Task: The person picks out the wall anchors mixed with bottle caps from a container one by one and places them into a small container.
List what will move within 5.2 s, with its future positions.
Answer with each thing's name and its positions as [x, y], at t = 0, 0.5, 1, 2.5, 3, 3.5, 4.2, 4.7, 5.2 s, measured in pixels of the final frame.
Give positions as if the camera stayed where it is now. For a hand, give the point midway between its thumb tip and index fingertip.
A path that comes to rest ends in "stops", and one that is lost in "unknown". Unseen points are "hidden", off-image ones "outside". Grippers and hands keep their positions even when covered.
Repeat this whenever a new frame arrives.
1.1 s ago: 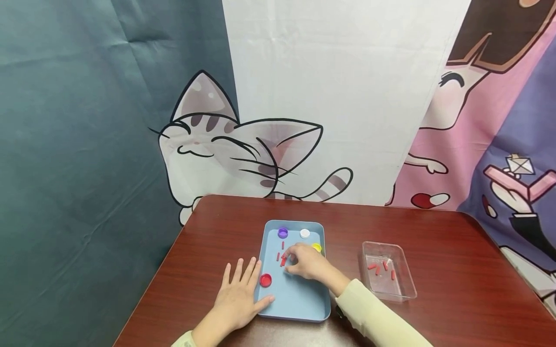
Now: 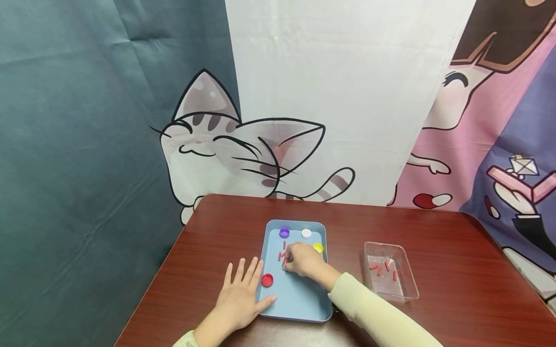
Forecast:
red wall anchor: [287, 259] [291, 260] [309, 260] [379, 265] [387, 265] [381, 280] stops
right hand: [284, 267] [290, 268] [307, 267] [380, 269] [388, 269] [381, 268] [343, 262] [322, 260] [303, 261]

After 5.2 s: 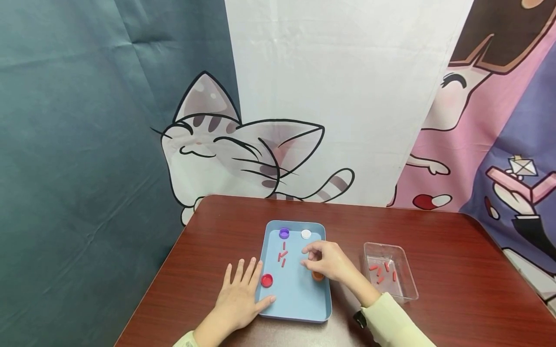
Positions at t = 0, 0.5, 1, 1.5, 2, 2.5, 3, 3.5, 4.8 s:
red wall anchor: [283, 262] [283, 262] [283, 262] [283, 262] [283, 261] [284, 260] [292, 259] [308, 258] [375, 260]
right hand: [302, 261] [291, 263] [284, 267] [282, 268] [281, 269] [284, 268] [293, 265] [308, 263] [374, 265]

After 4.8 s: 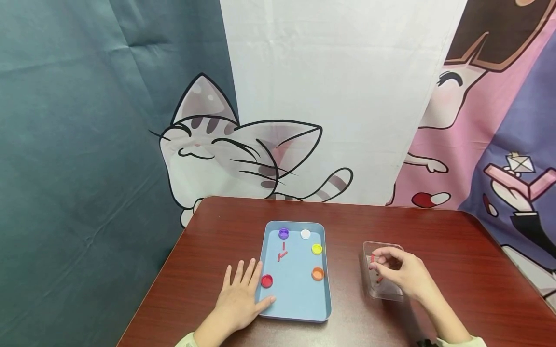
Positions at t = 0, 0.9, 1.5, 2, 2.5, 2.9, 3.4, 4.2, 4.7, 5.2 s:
red wall anchor: [373, 259] [378, 277] stops
right hand: [373, 264] [394, 268] [372, 263] [347, 254] [326, 249] [310, 249] [295, 250] [285, 249] stops

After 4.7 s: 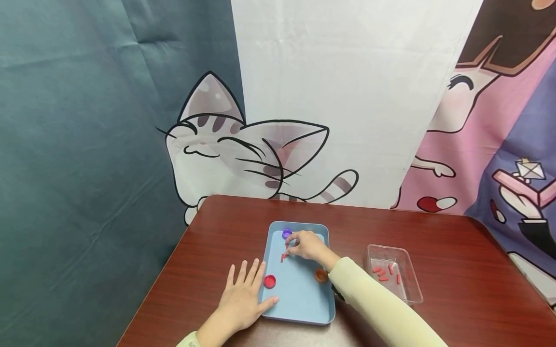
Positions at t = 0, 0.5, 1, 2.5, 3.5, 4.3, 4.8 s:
red wall anchor: [287, 247] [287, 247] [287, 246] [293, 248] [320, 254] [365, 259] [388, 265]
right hand: [285, 250] [285, 249] [285, 249] [294, 253] [319, 259] [365, 265] [388, 269]

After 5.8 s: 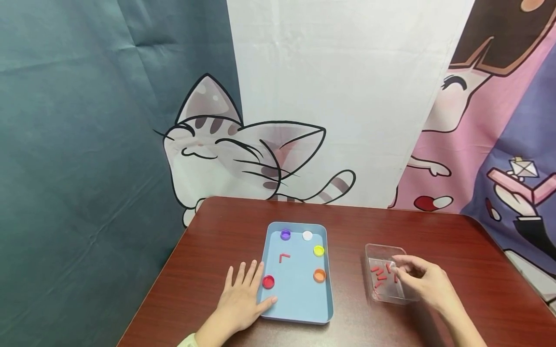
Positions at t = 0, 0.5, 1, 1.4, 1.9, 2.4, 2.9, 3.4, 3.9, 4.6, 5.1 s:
right hand: [394, 267] [356, 258] [330, 253] [314, 251] [297, 251] [287, 256] stops

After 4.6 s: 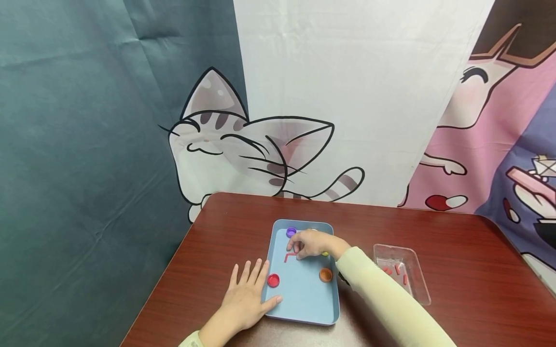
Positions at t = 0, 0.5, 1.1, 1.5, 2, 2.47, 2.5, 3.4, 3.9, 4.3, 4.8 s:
red wall anchor: [293, 254] [291, 253] [291, 253] [294, 251] [313, 250] [345, 248] [348, 249] [400, 266] [402, 273] [391, 292] [391, 292]
right hand: [293, 256] [290, 258] [291, 258] [293, 257] [314, 255] [346, 253] [348, 254] [401, 271] [408, 277] [396, 272] [351, 260]

